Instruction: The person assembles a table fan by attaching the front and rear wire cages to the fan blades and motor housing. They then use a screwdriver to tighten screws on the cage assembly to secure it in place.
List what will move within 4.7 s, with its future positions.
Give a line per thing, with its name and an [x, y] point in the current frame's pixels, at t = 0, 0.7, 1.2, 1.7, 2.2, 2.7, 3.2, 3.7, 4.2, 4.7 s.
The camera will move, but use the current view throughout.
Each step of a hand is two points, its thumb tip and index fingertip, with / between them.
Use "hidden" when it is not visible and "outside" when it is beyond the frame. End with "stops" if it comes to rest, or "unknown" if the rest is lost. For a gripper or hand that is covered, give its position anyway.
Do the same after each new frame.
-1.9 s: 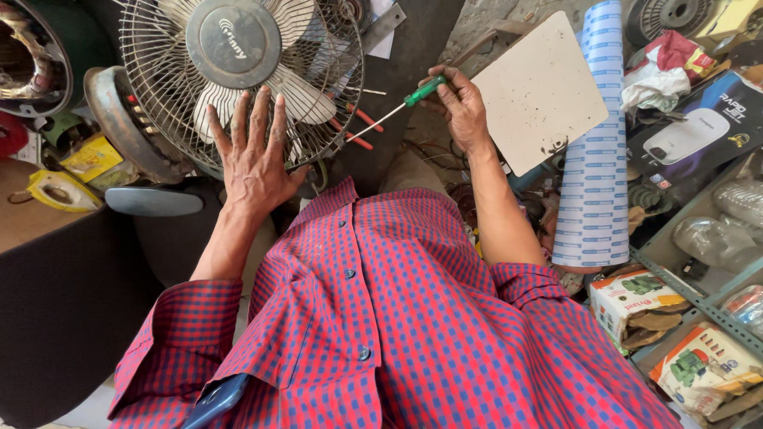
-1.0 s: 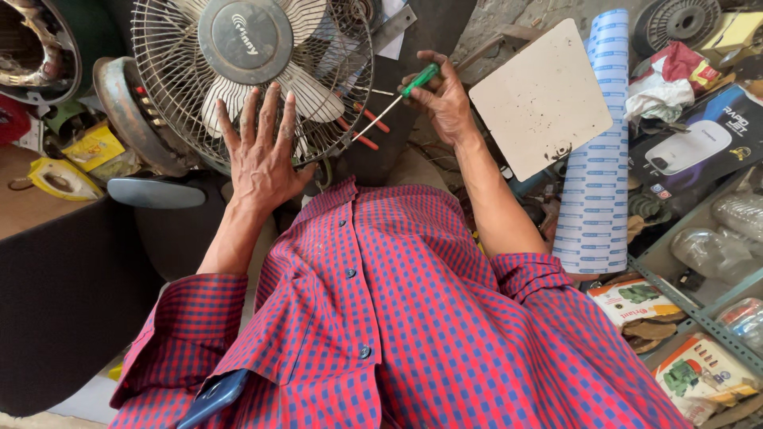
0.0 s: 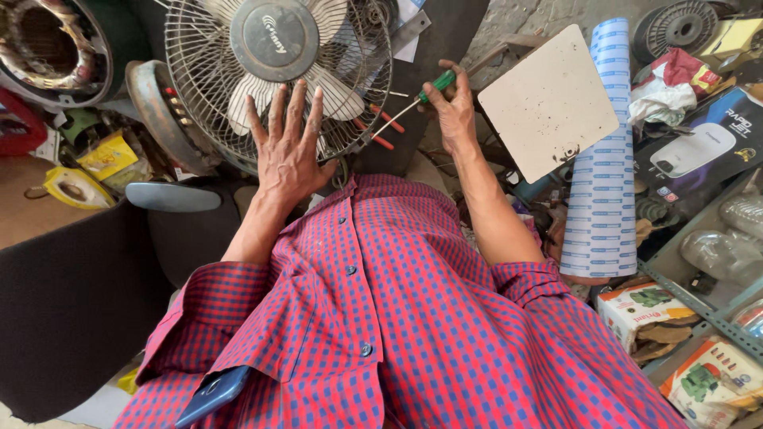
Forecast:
green-handled screwdriver: [420, 100] [421, 80] [422, 88] [428, 93] [428, 85] stops
left hand: [333, 162]/[318, 89] [340, 151]/[324, 74] [339, 153]/[324, 73] [341, 152]/[327, 73] [344, 152]/[328, 75] stops
right hand: [425, 84]/[441, 60] [426, 68]/[440, 38] [436, 76]/[447, 51] [434, 78]/[450, 50] [438, 75]/[452, 46] [437, 76]/[452, 44] [433, 68]/[448, 41] [441, 74]/[457, 48] stops

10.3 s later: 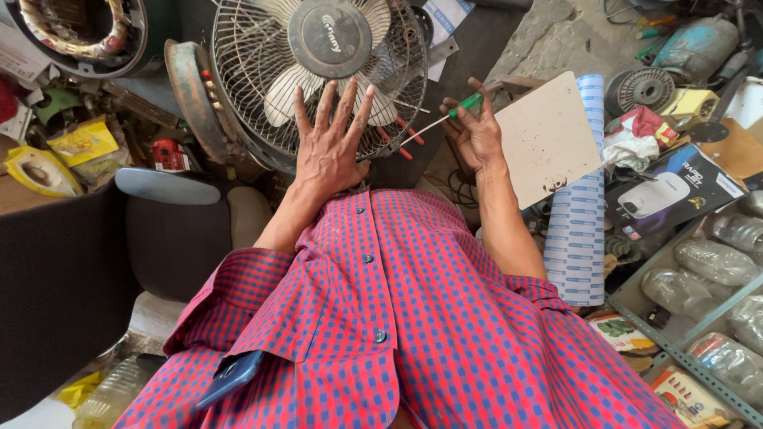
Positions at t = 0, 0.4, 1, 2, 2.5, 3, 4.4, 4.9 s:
table fan with wire cage: [322, 55] [325, 55] [321, 58] [324, 84] [325, 87] [327, 88] [331, 86] [319, 84]
green-handled screwdriver: [449, 114] [452, 112] [451, 118] [475, 139] [415, 163] [404, 148] [439, 114] [427, 171]
left hand: [367, 166]/[370, 89] [365, 168]/[366, 91] [343, 176]/[337, 100] [351, 199]/[340, 131] [349, 203]/[343, 137] [351, 203]/[347, 140] [367, 201]/[350, 136] [358, 197]/[338, 127]
right hand: [461, 109]/[471, 85] [463, 108]/[477, 81] [464, 110]/[477, 85] [483, 127]/[508, 100] [416, 165]/[426, 141] [400, 150]/[408, 114] [435, 103]/[444, 85] [409, 177]/[414, 167]

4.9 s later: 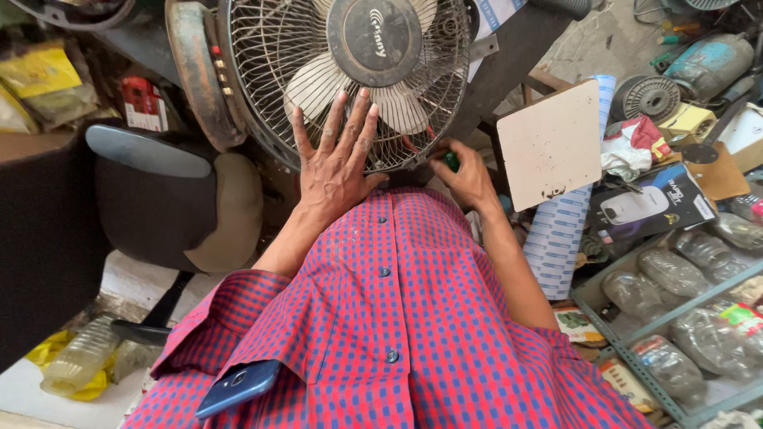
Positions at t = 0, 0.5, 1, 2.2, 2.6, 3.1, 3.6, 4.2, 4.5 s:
table fan with wire cage: [355, 60] [362, 57] [361, 50] [352, 50] [354, 49] [360, 41] stops
green-handled screwdriver: [449, 160] [431, 164] [438, 164] [432, 156] [430, 164] [443, 145] [440, 147] [434, 161] [439, 163]
left hand: [383, 183]/[374, 109] [366, 179]/[391, 107] [367, 181]/[400, 121] [367, 174]/[397, 110] [364, 174]/[399, 107] [375, 169]/[404, 99] [381, 162]/[408, 93] stops
right hand: [432, 164]/[435, 154] [414, 158]/[425, 145] [414, 149]/[438, 131] [440, 121]/[445, 109] [443, 122]/[443, 115] [429, 132]/[449, 112] [429, 134]/[447, 108] [416, 144]/[434, 123] [415, 147]/[445, 126]

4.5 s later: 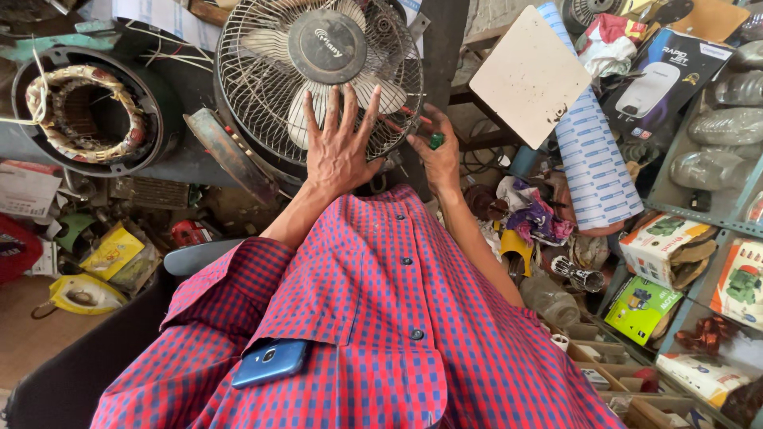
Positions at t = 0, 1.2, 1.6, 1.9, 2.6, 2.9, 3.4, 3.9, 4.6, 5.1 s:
table fan with wire cage: [320, 72] [335, 77] [360, 57] [360, 27] [344, 21] [340, 24] [328, 34] [320, 33] [328, 25] [334, 38]
green-handled screwdriver: [434, 143] [451, 121] [488, 97] [508, 66] [517, 40] [516, 41] [505, 34] [495, 18] outside outside
left hand: [384, 161]/[375, 89] [400, 165]/[392, 94] [408, 159]/[390, 80] [440, 127]/[367, 55] [405, 114]/[328, 56] [390, 124]/[317, 70] [374, 132]/[306, 144] [324, 155]/[265, 146] [327, 146]/[263, 144] [262, 179]/[197, 172]
right hand: [407, 139]/[424, 109] [437, 80]/[432, 73] [464, 65]/[461, 49] [482, 33]/[469, 11] [490, 23]/outside [484, 31]/outside [475, 24]/outside [469, 4]/outside outside outside

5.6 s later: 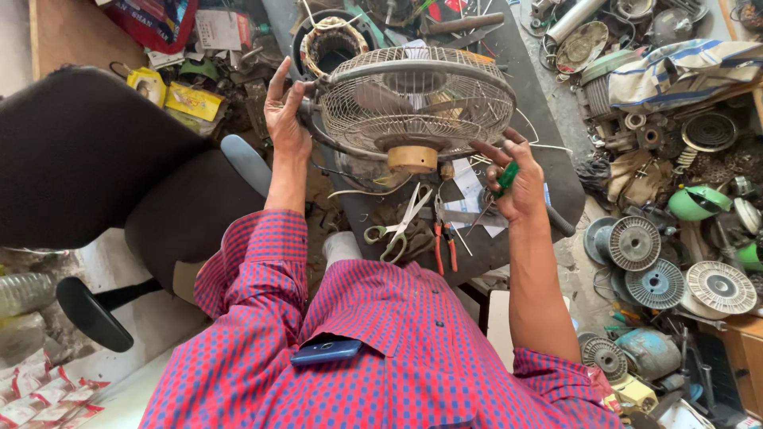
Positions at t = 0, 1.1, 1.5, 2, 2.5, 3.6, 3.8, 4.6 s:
table fan with wire cage: [414, 101] [418, 80] [413, 92] [416, 102] [408, 84] [414, 73] [419, 71] [419, 66]
green-handled screwdriver: [498, 191] [519, 160] [610, 140] [479, 220] [470, 230] [337, 3] [338, 9] [344, 14]
left hand: [301, 85]/[287, 59] [310, 93]/[303, 53] [306, 99]/[300, 57] [308, 95]/[300, 54] [304, 78]/[292, 35] [312, 89]/[310, 44] [314, 92]/[314, 45] [322, 97]/[317, 35]
right hand: [512, 143]/[506, 129] [522, 123]/[553, 99] [647, 139]/[640, 138] [478, 228]/[485, 224] [471, 238]/[481, 234] [347, 15]/outside [349, 25]/outside [356, 32]/outside

